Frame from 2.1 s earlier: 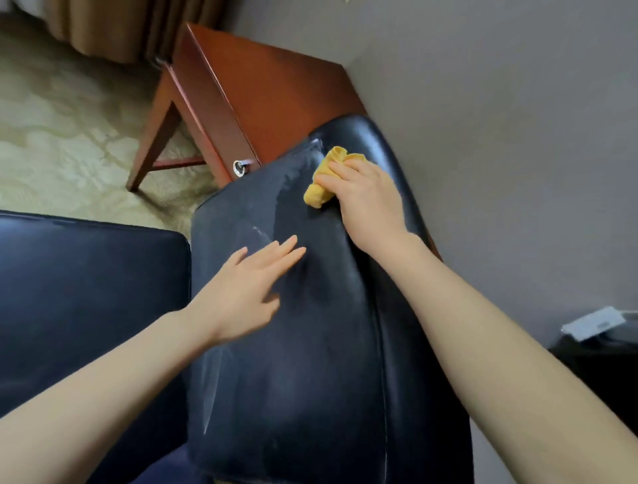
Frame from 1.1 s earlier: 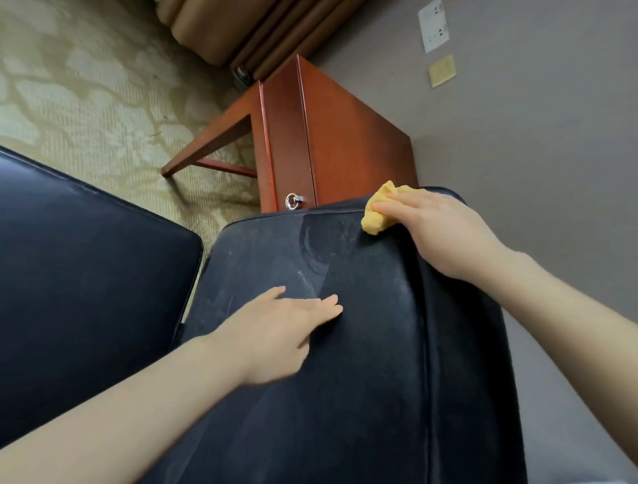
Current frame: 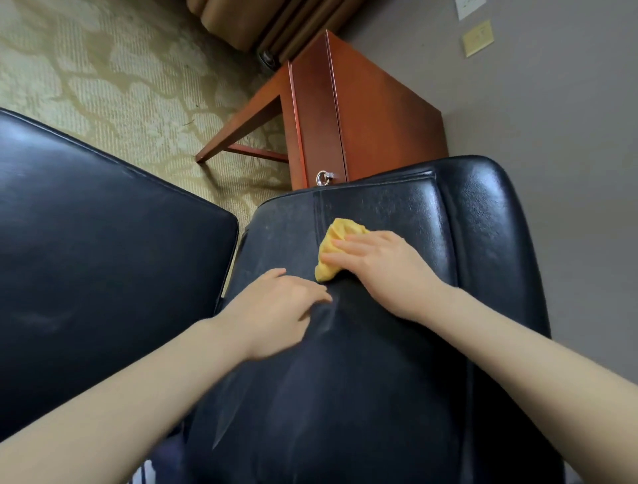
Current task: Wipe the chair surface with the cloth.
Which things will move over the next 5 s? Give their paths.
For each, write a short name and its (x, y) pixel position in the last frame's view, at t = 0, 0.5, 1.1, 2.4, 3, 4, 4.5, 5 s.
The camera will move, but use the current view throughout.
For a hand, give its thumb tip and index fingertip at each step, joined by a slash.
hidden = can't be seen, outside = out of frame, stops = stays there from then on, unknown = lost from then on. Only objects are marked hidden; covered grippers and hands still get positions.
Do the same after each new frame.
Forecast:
yellow cloth: (338, 247) (351, 219) (277, 251) (299, 243) outside (256, 311) outside (264, 465)
left hand: (309, 300)/(342, 286) (243, 289)/(271, 263) (210, 296)/(240, 269) (240, 316)/(261, 282) (255, 404)/(297, 356) (139, 394)/(198, 362) (194, 452)/(269, 398) (188, 423)/(266, 394)
right hand: (345, 264)/(326, 270) (353, 239)/(348, 243) (274, 275)/(257, 263) (293, 271)/(282, 255) outside (236, 336)/(246, 305) outside outside/(252, 458)

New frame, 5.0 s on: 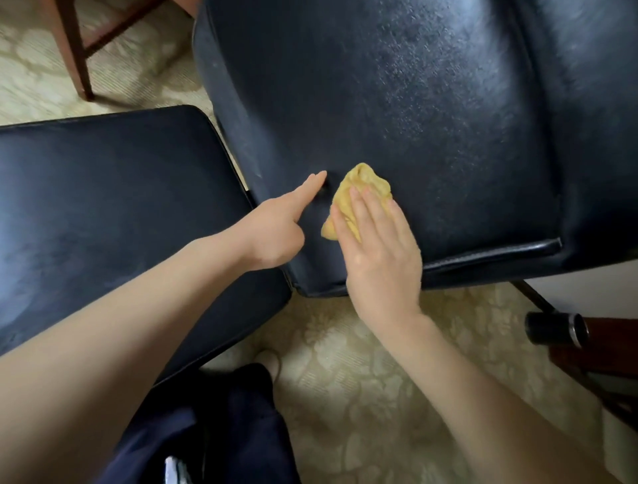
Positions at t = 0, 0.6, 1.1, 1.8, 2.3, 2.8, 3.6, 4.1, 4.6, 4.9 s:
yellow cloth: (357, 200) (326, 271) (437, 197) (294, 276) (385, 189) (249, 22) (270, 169) (213, 26) (205, 111) (242, 174)
left hand: (282, 226)/(319, 166) (283, 239)/(324, 179) (279, 235)/(320, 175) (216, 276)/(242, 212) (286, 251)/(293, 175) (255, 218)/(283, 149) (215, 186)/(214, 137) (260, 190)/(252, 133) (245, 189)/(245, 130) (218, 207)/(239, 177)
right hand: (362, 223)/(346, 205) (334, 290)/(325, 271) (452, 211)/(423, 207) (298, 296)/(292, 291) (412, 197)/(366, 217) (282, 30)/(255, 49) (283, 162)/(266, 188) (231, 29)/(212, 53) (217, 131)/(208, 123) (250, 177)/(242, 187)

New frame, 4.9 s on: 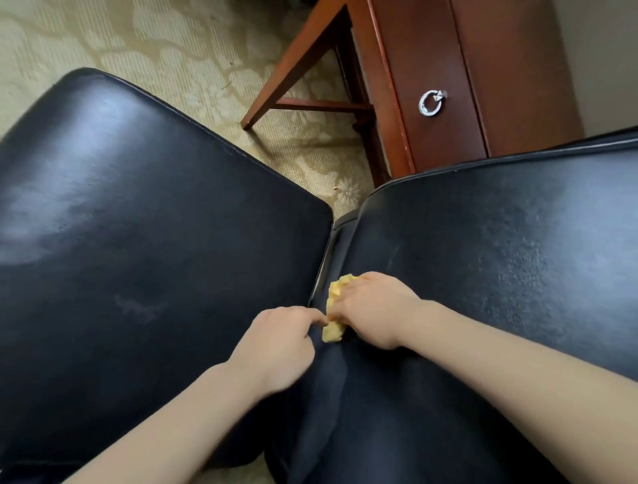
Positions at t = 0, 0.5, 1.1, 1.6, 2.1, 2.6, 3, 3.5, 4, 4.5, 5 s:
yellow cloth: (338, 304) (432, 244) (348, 236) (381, 328) (441, 258) (338, 303) (291, 459) (407, 383) (369, 215) (335, 305) outside
left hand: (296, 330)/(337, 312) (404, 350)/(401, 298) (388, 347)/(400, 301) outside/(406, 403) outside/(432, 429) outside/(354, 418) outside/(265, 466) (267, 472)/(285, 393) (283, 359)/(284, 290) (265, 344)/(282, 296) (272, 409)/(314, 372)
right hand: (345, 315)/(327, 314) (434, 258)/(414, 264) (353, 252)/(346, 249) (393, 340)/(363, 350) (462, 272)/(416, 273) (344, 330)/(331, 319) outside/(273, 468) (419, 403)/(390, 388) (365, 247)/(364, 234) (321, 338)/(331, 339) outside

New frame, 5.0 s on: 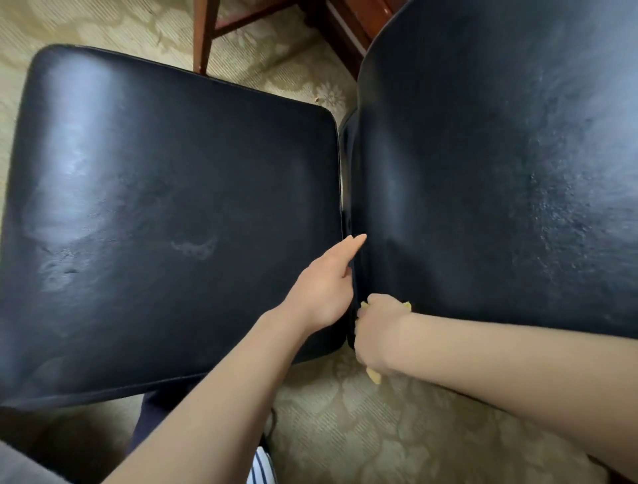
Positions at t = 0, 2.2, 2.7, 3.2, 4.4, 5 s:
yellow cloth: (379, 339) (377, 304) outside hidden hidden hidden
left hand: (342, 269)/(364, 230) (322, 284)/(332, 260) (454, 438)/(462, 366) unknown
right hand: (374, 353)/(363, 340) (367, 351)/(358, 323) outside/(583, 414) unknown

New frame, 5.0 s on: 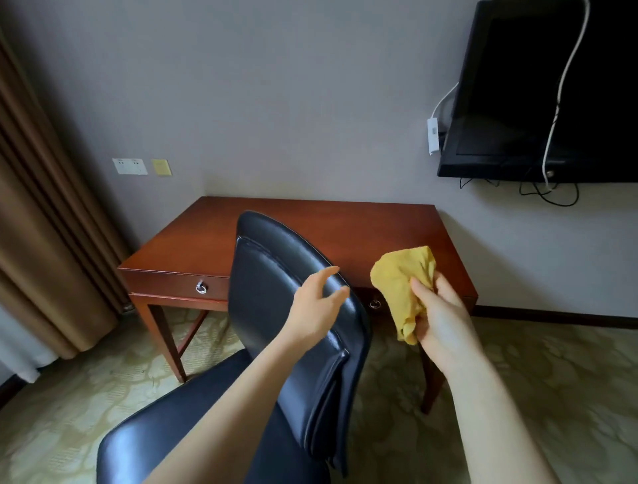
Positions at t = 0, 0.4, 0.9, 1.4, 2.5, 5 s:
yellow cloth: (404, 287) (423, 318) (399, 334) (356, 385) outside outside
black leather swivel chair: (284, 349) (286, 345) (294, 366) (282, 418) outside outside
left hand: (346, 285)/(343, 267) (377, 321)/(378, 311) (387, 376)/(388, 357) outside outside outside
right hand: (412, 276)/(415, 260) (440, 305)/(445, 291) (406, 323)/(409, 304) (340, 379)/(368, 346) outside outside

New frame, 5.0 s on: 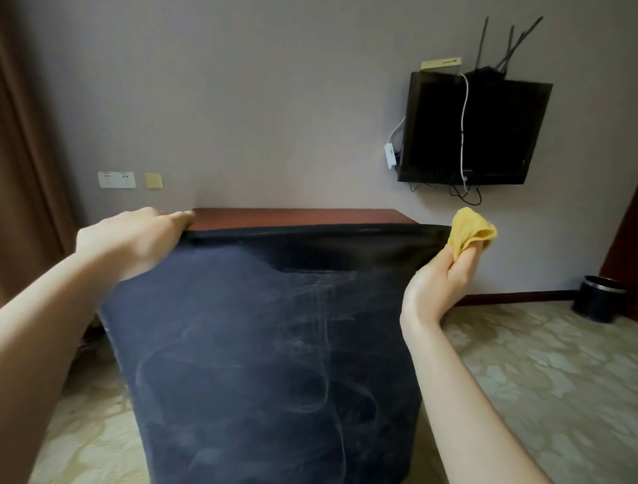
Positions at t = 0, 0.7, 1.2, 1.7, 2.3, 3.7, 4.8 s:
yellow cloth: (470, 233) (181, 229) (99, 263) (294, 272) (117, 247) (240, 272) (320, 242)
left hand: (186, 209)/(175, 223) (77, 317)/(102, 253) (22, 315)/(10, 242) (145, 298)/(153, 217) (41, 325)/(10, 240) (162, 322)/(177, 224) (199, 296)/(208, 217)
right hand: (452, 248)/(471, 232) (181, 248)/(148, 219) (115, 277)/(76, 265) (305, 269)/(261, 261) (150, 242)/(114, 225) (233, 282)/(200, 262) (307, 244)/(281, 231)

